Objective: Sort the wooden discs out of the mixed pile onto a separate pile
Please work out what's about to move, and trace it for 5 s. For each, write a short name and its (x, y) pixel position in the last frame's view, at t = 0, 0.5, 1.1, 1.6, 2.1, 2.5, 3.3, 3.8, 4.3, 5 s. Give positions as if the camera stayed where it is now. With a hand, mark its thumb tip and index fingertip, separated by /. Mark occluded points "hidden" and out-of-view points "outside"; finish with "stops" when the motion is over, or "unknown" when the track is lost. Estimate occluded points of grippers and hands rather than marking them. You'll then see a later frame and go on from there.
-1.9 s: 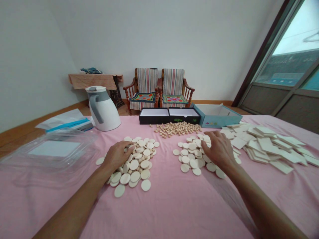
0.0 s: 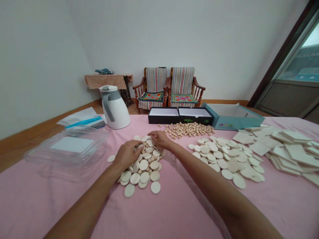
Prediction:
round wooden disc: hidden hidden hidden hidden hidden hidden hidden (189, 153) (213, 140) hidden
left hand: (143, 146)/(143, 143) (143, 147)/(143, 144) (148, 146)/(149, 144) (144, 142)/(144, 141) (135, 137)/(136, 136) (144, 143)/(145, 142) (153, 153)/(155, 151) stops
right hand: (152, 137)/(147, 135) (155, 145)/(151, 142) (156, 174)/(151, 166) (157, 161)/(154, 158) (126, 190)/(129, 186) (152, 165)/(148, 160) (205, 139)/(203, 139) (189, 153)/(187, 152) (213, 140)/(214, 137) (179, 151)/(176, 152)

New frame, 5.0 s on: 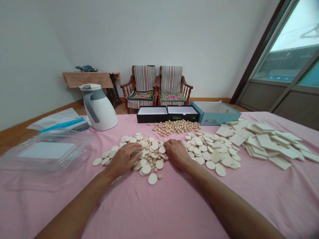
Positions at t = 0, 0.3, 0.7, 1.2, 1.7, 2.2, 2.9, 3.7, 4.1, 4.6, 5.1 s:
round wooden disc: (162, 150) (162, 150) (162, 150) (162, 150) (162, 150) (162, 151) (183, 145) hidden hidden hidden hidden
round wooden disc: hidden hidden hidden hidden hidden hidden (162, 152) (162, 152) (162, 152) (175, 143) hidden
right hand: (168, 149)/(165, 150) (187, 140)/(187, 137) (175, 146)/(168, 141) (168, 148)/(166, 147) (184, 142)/(178, 138) (168, 154)/(160, 153) (180, 145)/(176, 140) (194, 134)/(196, 130) (166, 155)/(160, 153) (173, 147)/(174, 143) (173, 146)/(169, 141)

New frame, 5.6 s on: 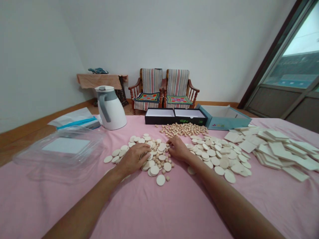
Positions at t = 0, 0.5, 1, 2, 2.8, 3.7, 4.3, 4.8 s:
right hand: (172, 148)/(168, 145) (186, 141)/(186, 137) (183, 143)/(178, 139) (169, 149)/(165, 145) (165, 152)/(161, 149) (182, 144)/(177, 141) (188, 136)/(194, 134) (201, 138)/(201, 137)

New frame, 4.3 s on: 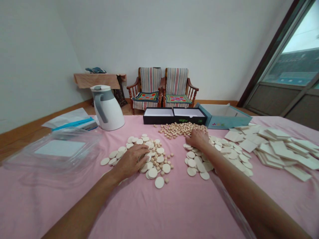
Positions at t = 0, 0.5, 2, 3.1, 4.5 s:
left hand: (148, 157)/(152, 153) (148, 157)/(151, 153) (148, 157)/(151, 152) (147, 154)/(150, 152) (170, 158)/(172, 156)
right hand: (187, 136)/(193, 134) (200, 137)/(201, 137) (200, 137)/(203, 133) (172, 157)/(172, 160) (194, 152)/(188, 150)

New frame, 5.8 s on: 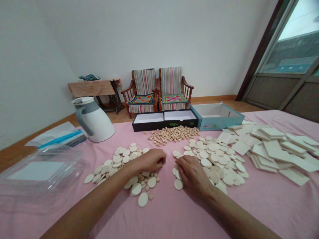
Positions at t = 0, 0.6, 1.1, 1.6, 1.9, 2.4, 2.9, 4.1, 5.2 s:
left hand: (160, 163)/(164, 164) (149, 149)/(153, 149) (149, 154)/(152, 155) (148, 143)/(152, 143) (146, 152)/(149, 153) (148, 143)/(151, 141) (146, 149)/(148, 148) (132, 164)/(136, 159) (131, 165)/(135, 163)
right hand: (179, 166)/(175, 166) (179, 167)/(175, 167) (179, 168)/(175, 168) (179, 168)/(175, 168) (178, 168)/(175, 169) (178, 168)/(175, 169) (186, 160)/(181, 159) (157, 170)/(152, 166) (174, 161)/(170, 160)

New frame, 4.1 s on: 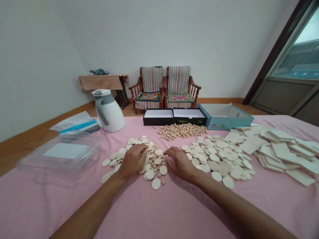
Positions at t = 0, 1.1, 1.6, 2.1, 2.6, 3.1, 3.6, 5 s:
round wooden disc: hidden hidden (164, 170) (178, 157) hidden hidden hidden hidden
round wooden disc: (158, 161) (158, 161) (158, 161) (158, 161) (158, 161) (158, 161) (172, 153) hidden
right hand: (169, 159)/(164, 155) (185, 152)/(181, 151) (165, 174)/(163, 170) (181, 161)/(179, 155) (169, 162)/(164, 158) (158, 165)/(159, 162) (171, 155)/(172, 153) (198, 148)/(198, 146)

